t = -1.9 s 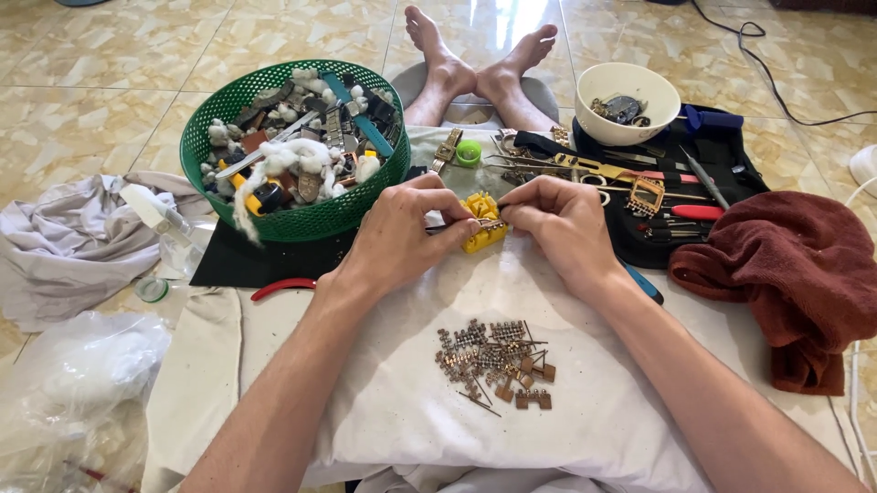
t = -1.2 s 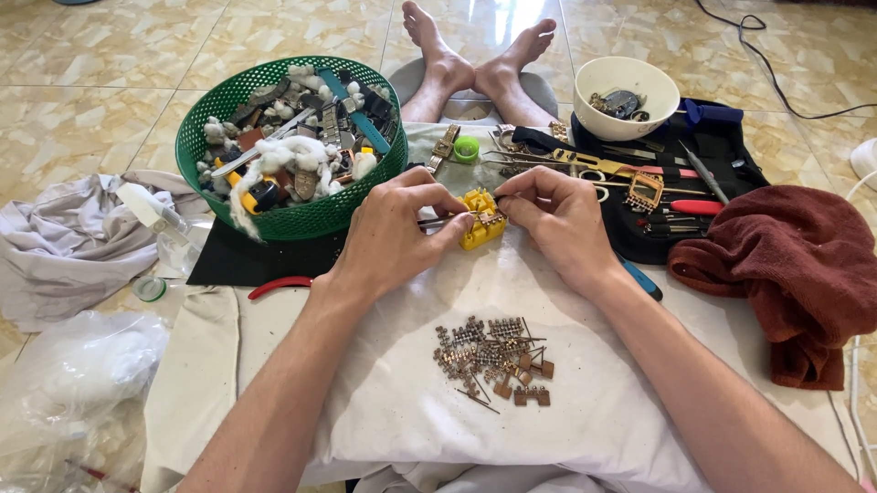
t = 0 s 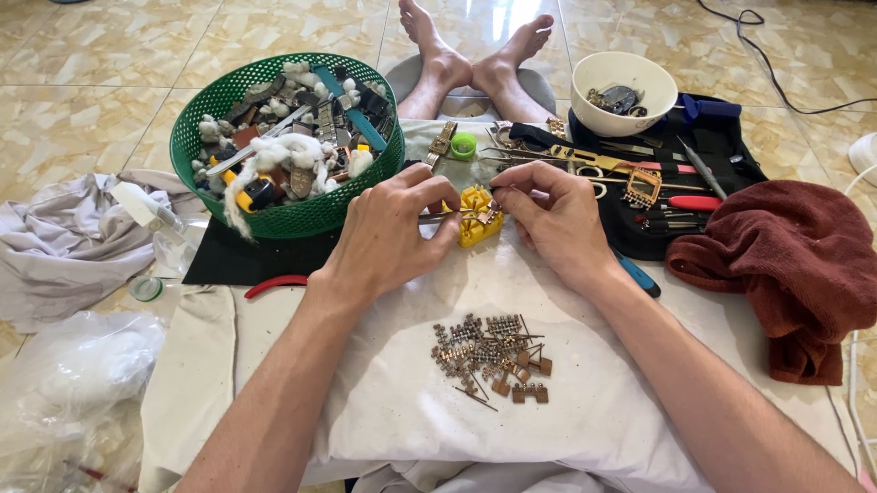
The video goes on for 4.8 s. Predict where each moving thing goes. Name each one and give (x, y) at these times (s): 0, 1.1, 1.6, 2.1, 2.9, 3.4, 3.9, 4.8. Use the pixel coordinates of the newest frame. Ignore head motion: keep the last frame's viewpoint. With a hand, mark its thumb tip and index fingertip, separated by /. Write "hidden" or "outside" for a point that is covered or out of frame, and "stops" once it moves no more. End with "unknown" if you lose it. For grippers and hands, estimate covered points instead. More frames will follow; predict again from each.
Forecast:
small black sandpaper piece: (493, 193) hidden (507, 222) stops
right hand: (504, 199)/(498, 183) (504, 199)/(494, 181) (610, 419)/(618, 439) (665, 491)/outside outside unknown

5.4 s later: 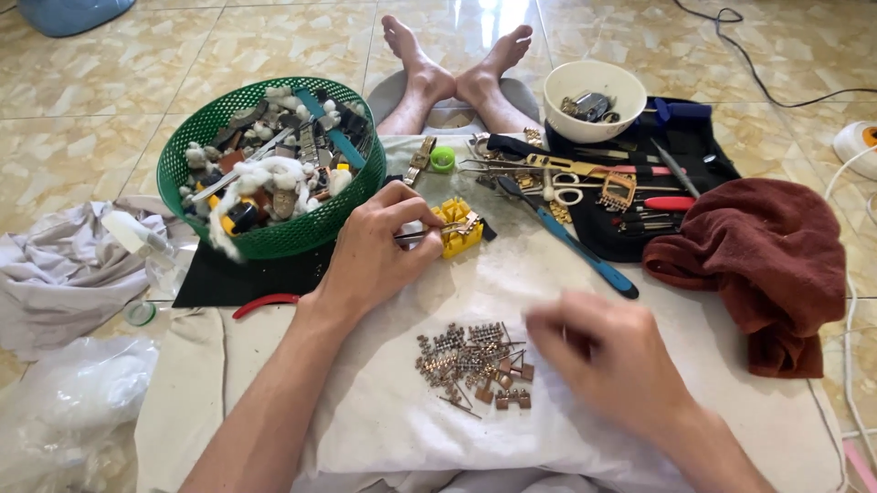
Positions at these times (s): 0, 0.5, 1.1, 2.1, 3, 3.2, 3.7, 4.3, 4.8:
small black sandpaper piece: (489, 231) (489, 231) (487, 223) (487, 225) (488, 223) (492, 218) (474, 218) (476, 212) (480, 213)
left hand: (432, 238)/(438, 230) (438, 231)/(436, 226) (439, 230)/(435, 228) (441, 229)/(437, 227) (444, 228)/(436, 226) (446, 227)/(438, 224) (453, 226)/(436, 226) stops
right hand: (536, 336)/(528, 330) (504, 215)/(498, 203) (492, 234)/(483, 210) (491, 237)/(481, 211) (499, 224)/(490, 211) (500, 218)/(491, 205) (481, 218)/(471, 203) (478, 209)/(472, 197) (485, 209)/(476, 196)

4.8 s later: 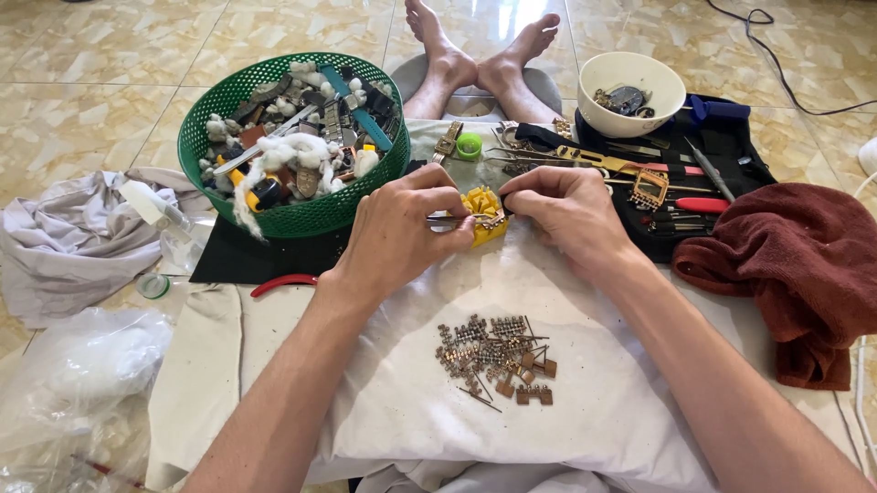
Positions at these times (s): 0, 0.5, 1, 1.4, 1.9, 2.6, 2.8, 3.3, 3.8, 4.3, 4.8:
left hand: (482, 219)/(465, 218) (480, 221)/(465, 222) (479, 221)/(466, 217) (479, 216)/(470, 211) (478, 219)/(471, 214) (465, 225)/(458, 221) (462, 224)/(459, 220) stops

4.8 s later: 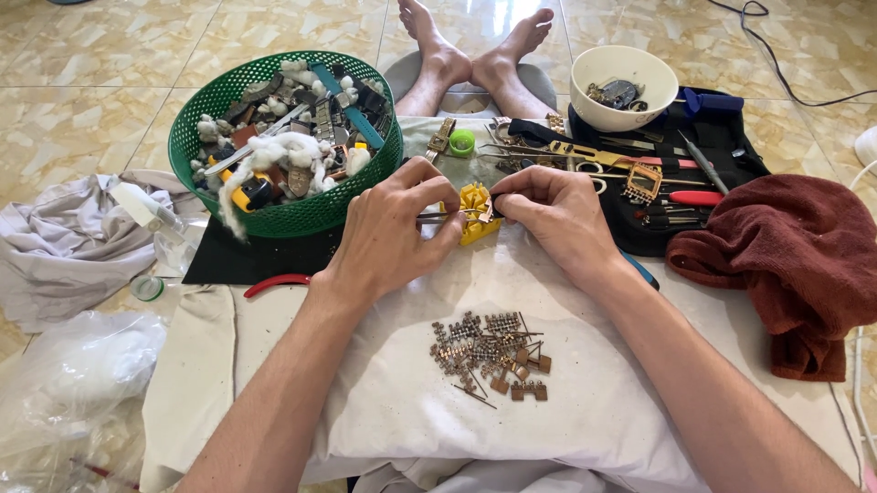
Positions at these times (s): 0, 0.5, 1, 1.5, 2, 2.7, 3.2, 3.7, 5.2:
left hand: (455, 219)/(449, 216) (465, 219)/(460, 214) (463, 221)/(460, 214) (461, 214)/(457, 213) (459, 215)/(455, 212) (469, 220)/(465, 220) (472, 221)/(467, 218) (473, 221)/(468, 218) (479, 218)/(470, 222)

